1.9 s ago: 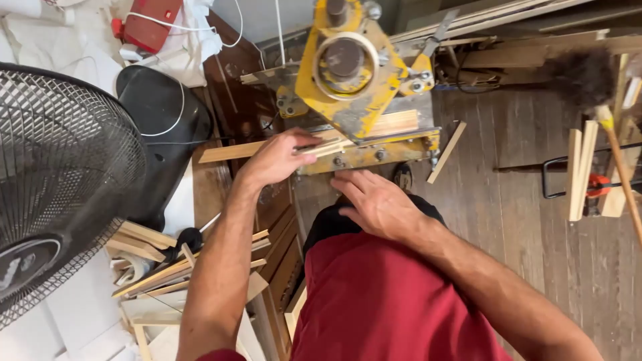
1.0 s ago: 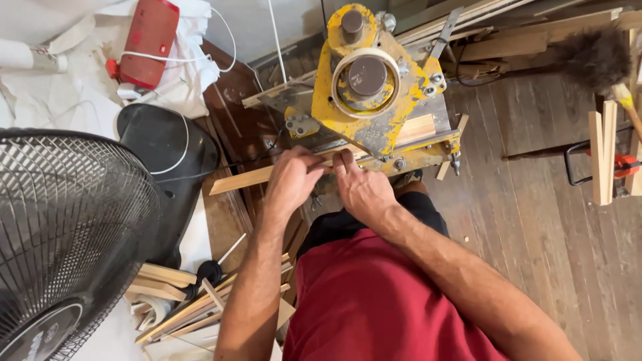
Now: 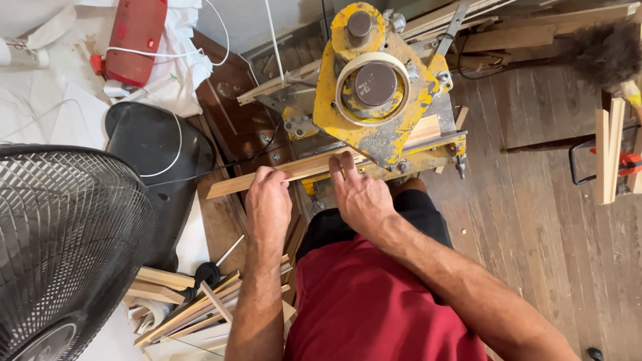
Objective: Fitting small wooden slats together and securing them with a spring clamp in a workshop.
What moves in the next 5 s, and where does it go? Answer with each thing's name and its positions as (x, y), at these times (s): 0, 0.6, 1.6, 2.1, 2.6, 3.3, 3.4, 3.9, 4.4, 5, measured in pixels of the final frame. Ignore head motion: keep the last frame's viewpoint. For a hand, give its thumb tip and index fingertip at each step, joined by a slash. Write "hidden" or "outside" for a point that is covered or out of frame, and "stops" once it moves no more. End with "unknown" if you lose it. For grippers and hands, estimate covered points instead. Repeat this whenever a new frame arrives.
left hand: (285, 183)/(290, 179) (283, 182)/(288, 178) (311, 175)/(312, 172) (311, 172)/(313, 166) stops
right hand: (348, 190)/(334, 159) (348, 191)/(336, 159) (349, 192)/(345, 154) (346, 192)/(344, 155) (344, 191)/(344, 154) stops

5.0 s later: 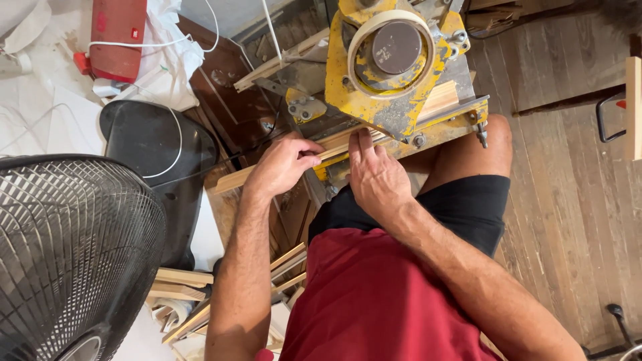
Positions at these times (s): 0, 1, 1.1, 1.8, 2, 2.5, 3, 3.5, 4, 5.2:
short pale wooden slat: (341, 149) (342, 149) (342, 149) (342, 149) (342, 150) (343, 150) (343, 148) (341, 146) (340, 146) (318, 141)
left hand: (320, 161)/(322, 152) (319, 160)/(321, 152) (319, 160)/(321, 152) (318, 160)/(322, 153) (319, 160)/(322, 153) (320, 159)/(324, 154) (318, 159)/(323, 155) (318, 161)/(322, 156) (316, 160)/(321, 155) (300, 146)/(301, 147)
right hand: (350, 177)/(355, 133) (352, 180)/(354, 134) (353, 179)/(354, 135) (354, 180)/(354, 134) (354, 179)/(355, 134) (356, 180)/(355, 136) (352, 179)/(356, 137) (352, 180)/(355, 137) (350, 178)/(354, 136) (311, 180)/(325, 131)

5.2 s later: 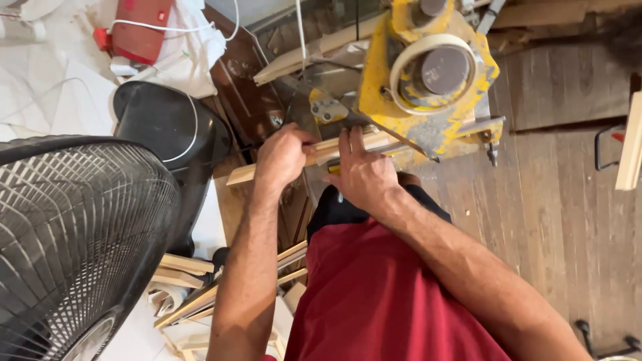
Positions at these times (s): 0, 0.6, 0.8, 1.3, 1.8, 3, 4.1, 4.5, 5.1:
right hand: (327, 181)/(345, 134) (329, 176)/(346, 133) (329, 177)/(345, 134) (331, 178)/(344, 135) (330, 176)/(343, 136) (329, 179)/(345, 134) (332, 179)/(348, 134) (334, 180)/(353, 131) (339, 177)/(356, 132)

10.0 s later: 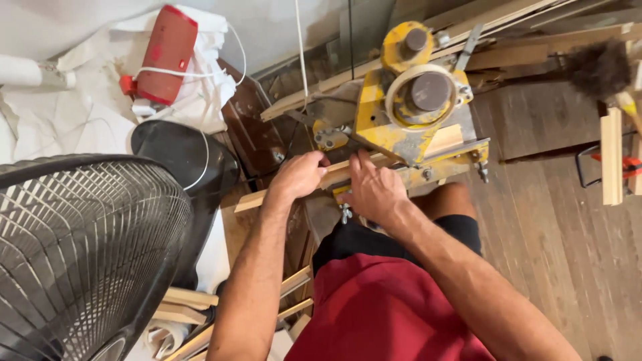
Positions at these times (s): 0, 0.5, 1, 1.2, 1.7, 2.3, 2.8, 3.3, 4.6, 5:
short pale wooden slat: (345, 165) (359, 234) (506, 243) (547, 246) (556, 251) (570, 236) (577, 243) (583, 237) (592, 237) (619, 278)
left hand: (325, 171)/(328, 168) (343, 250)/(340, 241) (492, 265)/(500, 254) (523, 264)/(529, 253) (525, 265)/(533, 259) (558, 264)/(548, 247) (571, 275)/(562, 256) (567, 265)/(555, 245) (552, 260)/(551, 250) (585, 303)/(572, 264)
right hand: (344, 198)/(355, 155) (392, 229)/(393, 224) (557, 269)/(544, 257) (575, 252)/(560, 233) (604, 214)/(601, 213) (579, 221)/(575, 224) (581, 226)/(578, 226) (590, 223)/(585, 224) (584, 237)/(582, 226) (623, 296)/(612, 246)

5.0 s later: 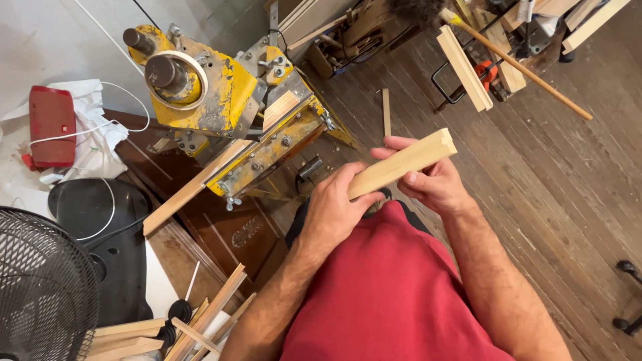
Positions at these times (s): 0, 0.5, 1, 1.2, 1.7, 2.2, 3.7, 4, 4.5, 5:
short pale wooden slat: (400, 164) (403, 160) (403, 158) (397, 161) (416, 167) (347, 189) (179, 178) (177, 170) (213, 157) (212, 161)
left hand: (384, 196)/(368, 169) (367, 185)/(337, 158) (354, 174)/(337, 164) (378, 184)/(365, 164) (406, 197)/(397, 184) (342, 217)/(331, 202) (174, 200)/(161, 198) (172, 191)/(159, 187) (202, 176)/(192, 169) (207, 178)/(199, 171)
right hand: (403, 177)/(388, 140) (431, 172)/(429, 136) (428, 175)/(430, 140) (400, 172)/(396, 147) (403, 181)/(403, 166) (380, 193)/(378, 181) (235, 155)/(234, 139) (255, 163)/(258, 164) (222, 199)/(219, 189) (206, 183)/(203, 154)

